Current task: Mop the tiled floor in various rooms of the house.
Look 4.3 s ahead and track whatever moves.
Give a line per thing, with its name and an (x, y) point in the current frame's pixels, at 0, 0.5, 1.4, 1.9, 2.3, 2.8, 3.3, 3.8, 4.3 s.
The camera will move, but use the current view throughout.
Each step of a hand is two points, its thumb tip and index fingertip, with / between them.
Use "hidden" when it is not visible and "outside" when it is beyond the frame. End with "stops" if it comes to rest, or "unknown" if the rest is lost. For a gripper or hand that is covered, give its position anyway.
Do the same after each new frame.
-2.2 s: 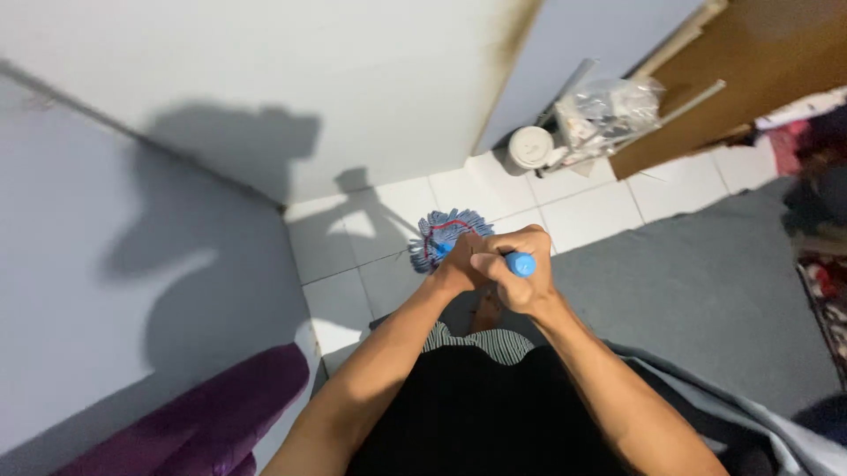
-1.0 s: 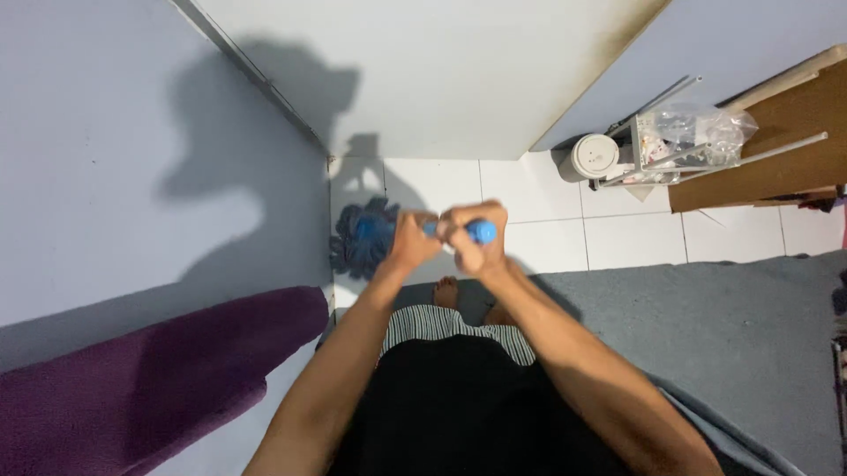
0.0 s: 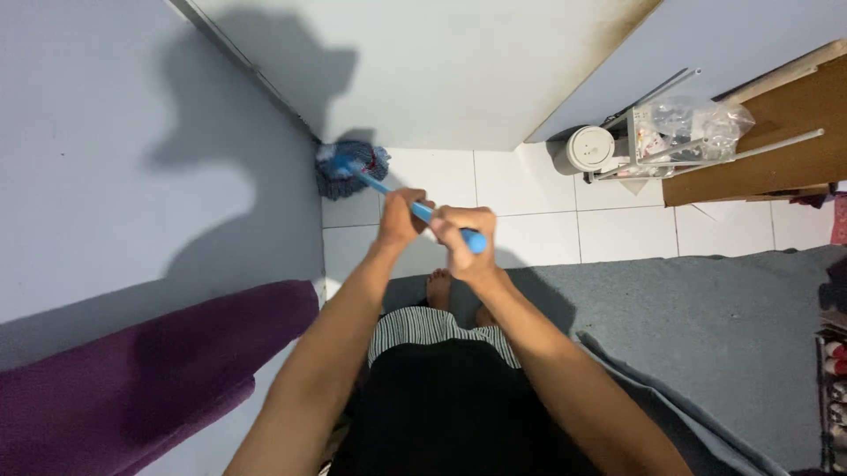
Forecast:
blue string mop: (394, 197) (511, 212) (579, 222) (528, 231) (462, 231) (609, 237) (601, 221) (507, 227) (583, 234)
left hand: (432, 201)/(422, 206) (570, 216)/(560, 221) (630, 243)/(611, 243) (579, 244)/(568, 243) (510, 238)/(505, 234) (638, 267)/(622, 264) (630, 247)/(619, 246) (554, 243)/(548, 242) (650, 268)/(628, 261)
right hand: (440, 223)/(451, 242) (653, 202)/(640, 229) (718, 233)/(696, 264) (666, 218)/(676, 252) (583, 216)/(587, 235) (734, 277)/(700, 295) (716, 233)/(707, 266) (661, 225)/(654, 257) (820, 247)/(764, 296)

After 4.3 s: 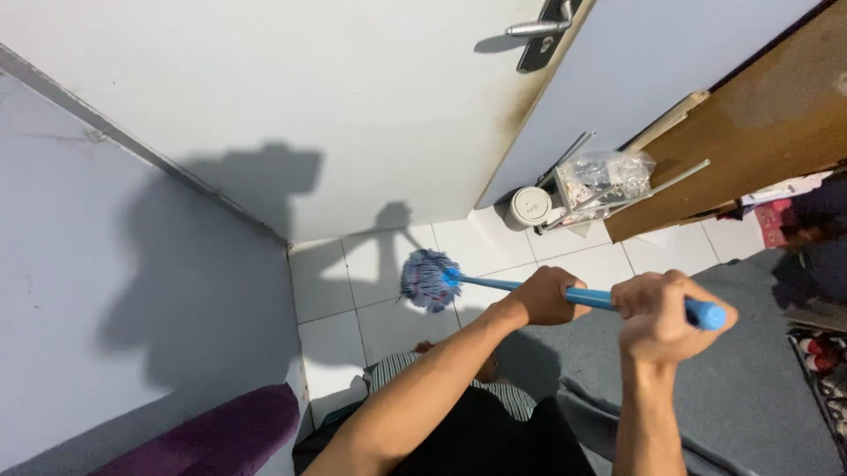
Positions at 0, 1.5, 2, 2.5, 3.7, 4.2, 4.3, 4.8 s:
blue string mop: (519, 287) (484, 294) (414, 309) (455, 295) (451, 304) (499, 293) (492, 292) (442, 307)
left hand: (588, 305)/(569, 302) (529, 300)/(518, 302) (463, 305)/(462, 310) (504, 291)/(489, 299) (502, 294)/(492, 303) (543, 291)/(526, 298) (533, 285)/(521, 292) (498, 296)/(492, 291)
right hand: (672, 270)/(651, 315) (539, 275)/(544, 300) (513, 282)/(518, 303) (524, 292)/(521, 319) (551, 286)/(548, 318) (560, 270)/(550, 292) (574, 256)/(572, 282) (556, 255)/(552, 282)

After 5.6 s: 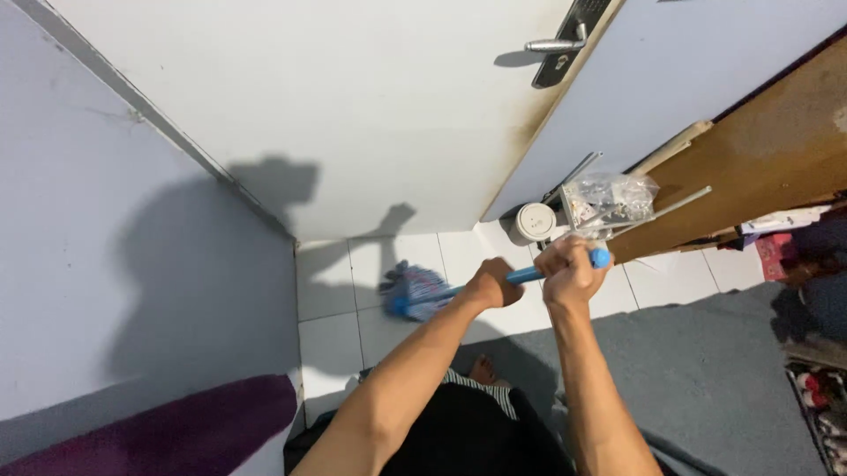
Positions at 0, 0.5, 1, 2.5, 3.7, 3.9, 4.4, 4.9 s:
blue string mop: (470, 288) (477, 291) (516, 290) (806, 165) (750, 169) (776, 153) (786, 46) outside
white door with metal handle: (341, 103) (341, 103) (341, 103) (433, 5) (384, 150) (379, 194) (320, 259) (165, 354)
left hand: (519, 289)/(509, 291) (525, 289)/(520, 297) (552, 311)/(538, 308) (565, 126)/(573, 91) (557, 237)/(541, 233) (572, 252)/(553, 257) (516, 268)/(497, 275) (516, 127)/(497, 108)
right hand: (568, 244)/(575, 268) (590, 263)/(586, 295) (577, 295)/(576, 322) outside (783, 164)/(783, 151) (800, 145)/(802, 134) (805, 34)/(812, 14) outside

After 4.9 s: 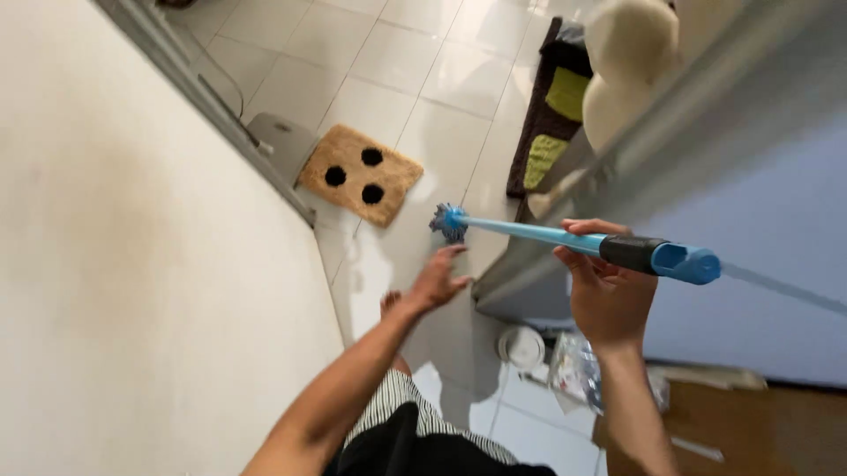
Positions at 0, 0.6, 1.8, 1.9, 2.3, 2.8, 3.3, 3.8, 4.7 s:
blue string mop: (536, 233) (439, 104) outside outside (460, 18) outside (452, 6) outside (417, 38)
left hand: (472, 282)/(467, 249) (459, 113)/(462, 100) outside (480, 13)/(501, 7) (450, 64)/(449, 65) (452, 52)/(443, 50) (429, 64)/(433, 64) (428, 59)/(424, 55) (399, 104)/(399, 98)
right hand: (562, 241)/(575, 227) (463, 108)/(468, 95) outside outside outside/(443, 1) outside outside outside outside

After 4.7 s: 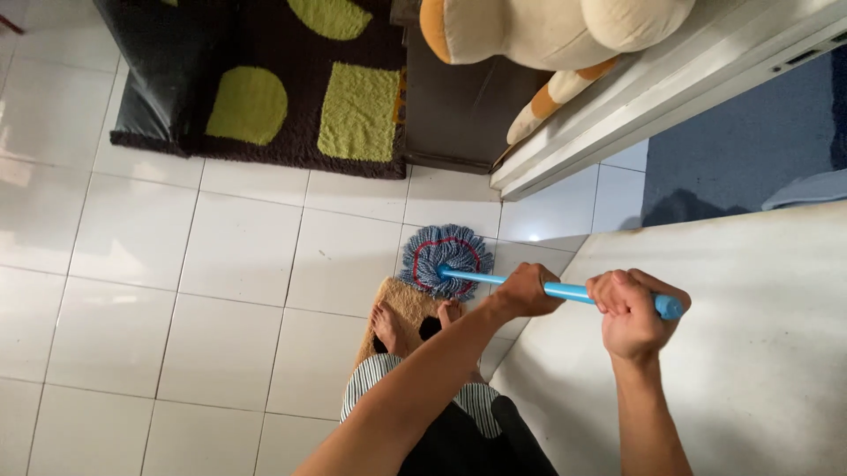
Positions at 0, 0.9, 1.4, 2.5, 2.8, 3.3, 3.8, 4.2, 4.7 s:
blue string mop: (516, 282) (543, 273) (481, 247) (455, 256) (388, 232) (450, 241) (429, 258) (300, 325) (368, 249)
left hand: (560, 288)/(545, 292) (578, 280)/(566, 293) (513, 263)/(509, 265) (503, 274)/(503, 272) (423, 243)/(432, 237) (492, 250)/(489, 242) (485, 264)/(482, 262) (360, 306)/(358, 303) (417, 244)/(412, 249)
right hand: (622, 271)/(628, 309) (675, 280)/(677, 319) (582, 287)/(578, 277) (602, 271)/(591, 300) (494, 233)/(493, 252) (588, 258)/(567, 276) (575, 233)/(576, 263) (388, 283)/(398, 302) (437, 241)/(446, 268)

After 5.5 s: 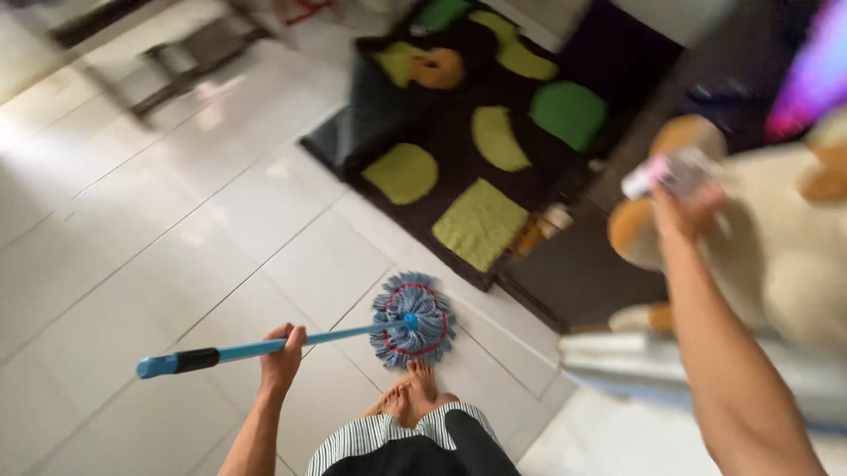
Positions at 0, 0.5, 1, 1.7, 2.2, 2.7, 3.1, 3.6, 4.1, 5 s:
blue string mop: (307, 340) (246, 418) (163, 453) outside outside outside outside outside outside outside
clear pink plastic bottle: (666, 175) (574, 182) (467, 191) (284, 309) (245, 312) (163, 407) outside outside outside outside
left hand: (302, 327)/(302, 345) (226, 409)/(239, 422) (134, 435)/(154, 454) outside outside outside outside outside outside outside

